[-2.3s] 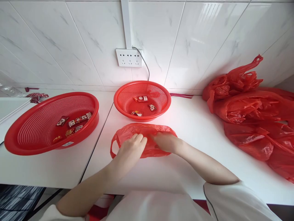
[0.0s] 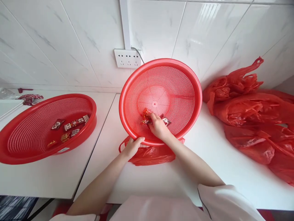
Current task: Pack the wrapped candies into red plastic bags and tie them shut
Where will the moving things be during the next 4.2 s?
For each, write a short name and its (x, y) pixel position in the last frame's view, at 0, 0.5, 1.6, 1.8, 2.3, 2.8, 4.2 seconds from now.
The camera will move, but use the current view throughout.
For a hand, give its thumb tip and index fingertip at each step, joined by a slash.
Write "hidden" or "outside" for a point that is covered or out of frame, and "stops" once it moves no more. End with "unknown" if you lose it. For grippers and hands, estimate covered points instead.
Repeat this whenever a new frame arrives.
red plastic mesh basket: (160, 101) (143, 95) (145, 98) (145, 98) (135, 95) (141, 95) (127, 87)
handful of red wrapped candies: (149, 117) (153, 116) (151, 119) (154, 120) (151, 122) (151, 120) hidden
left hand: (145, 137)/(146, 138) (136, 131)/(137, 133) (137, 131)/(138, 132) (137, 131)/(139, 130) (132, 128)/(133, 125) (135, 131)/(136, 131) (129, 126)/(128, 119)
right hand: (150, 123)/(145, 116) (157, 109)/(152, 110) (155, 110)/(150, 115) (156, 111)/(153, 115) (149, 127)/(145, 120) (152, 114)/(148, 116) unknown

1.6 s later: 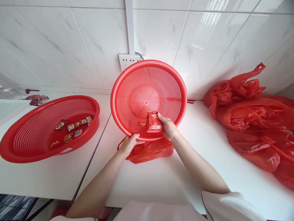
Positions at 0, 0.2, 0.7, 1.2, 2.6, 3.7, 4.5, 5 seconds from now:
red plastic mesh basket: (148, 101) (148, 100) (138, 97) (145, 97) (131, 90) (134, 92) (145, 96) (138, 93)
handful of red wrapped candies: (154, 122) (156, 122) (154, 124) (154, 122) hidden (147, 143) stops
orange wrapped candy: (142, 124) (142, 124) (142, 124) (142, 124) (142, 124) (145, 135) (136, 145) (136, 145)
left hand: (140, 133)/(141, 134) (139, 133)/(141, 132) (134, 130)/(136, 126) (137, 132)/(139, 133) (131, 128)/(131, 121) (134, 129)/(135, 122) (137, 132)/(140, 130) (134, 130)/(136, 124)
right hand: (157, 113)/(153, 117) (159, 113)/(155, 117) (152, 129)/(148, 122) (155, 116)/(150, 118) unknown

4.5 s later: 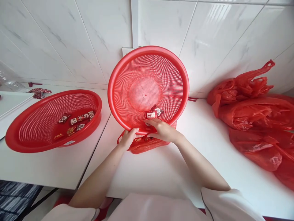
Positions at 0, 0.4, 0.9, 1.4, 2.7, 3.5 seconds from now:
red plastic mesh basket: (148, 91) (140, 88) (141, 87) (150, 91) (151, 89) (129, 86)
red candy with white label: (151, 115) (151, 115) (151, 115) (149, 126) (148, 137) (148, 137)
dark red and white wrapped candy: (158, 111) (158, 111) (158, 111) (158, 111) (152, 119) (153, 130)
left hand: (139, 127)/(141, 126) (136, 125)/(137, 120) (137, 126)/(138, 123) (139, 128)/(141, 128) (139, 128)/(140, 126) (131, 123)/(131, 121)
right hand: (148, 134)/(144, 122) (153, 127)/(148, 125) (160, 122)/(160, 126) (150, 133)/(145, 124) (151, 129)/(150, 118) (155, 128)/(152, 128)

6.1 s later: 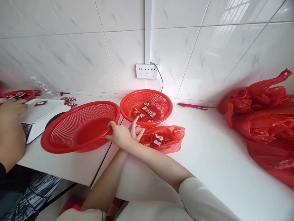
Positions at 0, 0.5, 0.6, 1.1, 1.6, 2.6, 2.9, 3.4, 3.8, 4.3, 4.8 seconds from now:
red plastic bag: (162, 139) (162, 139) (162, 139) (157, 141) (193, 121) (164, 139) (160, 132) (168, 133) (169, 131) (173, 127) (177, 123)
red plastic mesh basket: (82, 127) (84, 116) stops
right hand: (104, 136)/(109, 128) (121, 139)/(118, 135) (146, 130)/(145, 130) (178, 132)/(177, 133) (208, 104)/(204, 104) (172, 126)/(173, 127) (174, 137)/(177, 137) (167, 120)/(160, 115) (178, 114)/(179, 123) (179, 110)/(179, 123) (276, 98)/(246, 123)

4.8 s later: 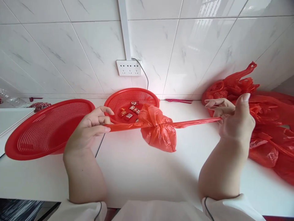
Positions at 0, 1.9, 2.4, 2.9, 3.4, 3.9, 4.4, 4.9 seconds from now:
red plastic bag: (158, 129) hidden outside stops
red bag stuffed with plastic bags: (227, 90) (227, 90) (227, 90) (211, 92) (195, 93) (193, 96) stops
red plastic bag: hidden hidden hidden hidden (212, 83) (222, 77) (163, 111) (167, 127)

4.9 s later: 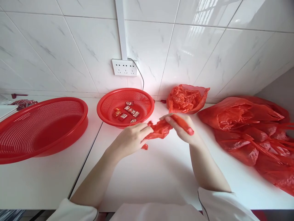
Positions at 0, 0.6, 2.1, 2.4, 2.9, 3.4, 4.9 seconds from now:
red plastic bag: (161, 128) (170, 131) (144, 144) (143, 145) (141, 153) (141, 149) (142, 151)
left hand: (147, 136)/(152, 135) (151, 133)/(154, 133) (124, 147)/(125, 144) (127, 149)/(136, 145) (130, 152)/(136, 147) (136, 155)/(134, 136) (130, 135)/(133, 132)
right hand: (167, 119)/(161, 121) (177, 117)/(175, 110) (166, 146)/(165, 145) (153, 143)/(151, 140) (153, 144)/(150, 143) (153, 159)/(147, 135) (142, 151)/(139, 149)

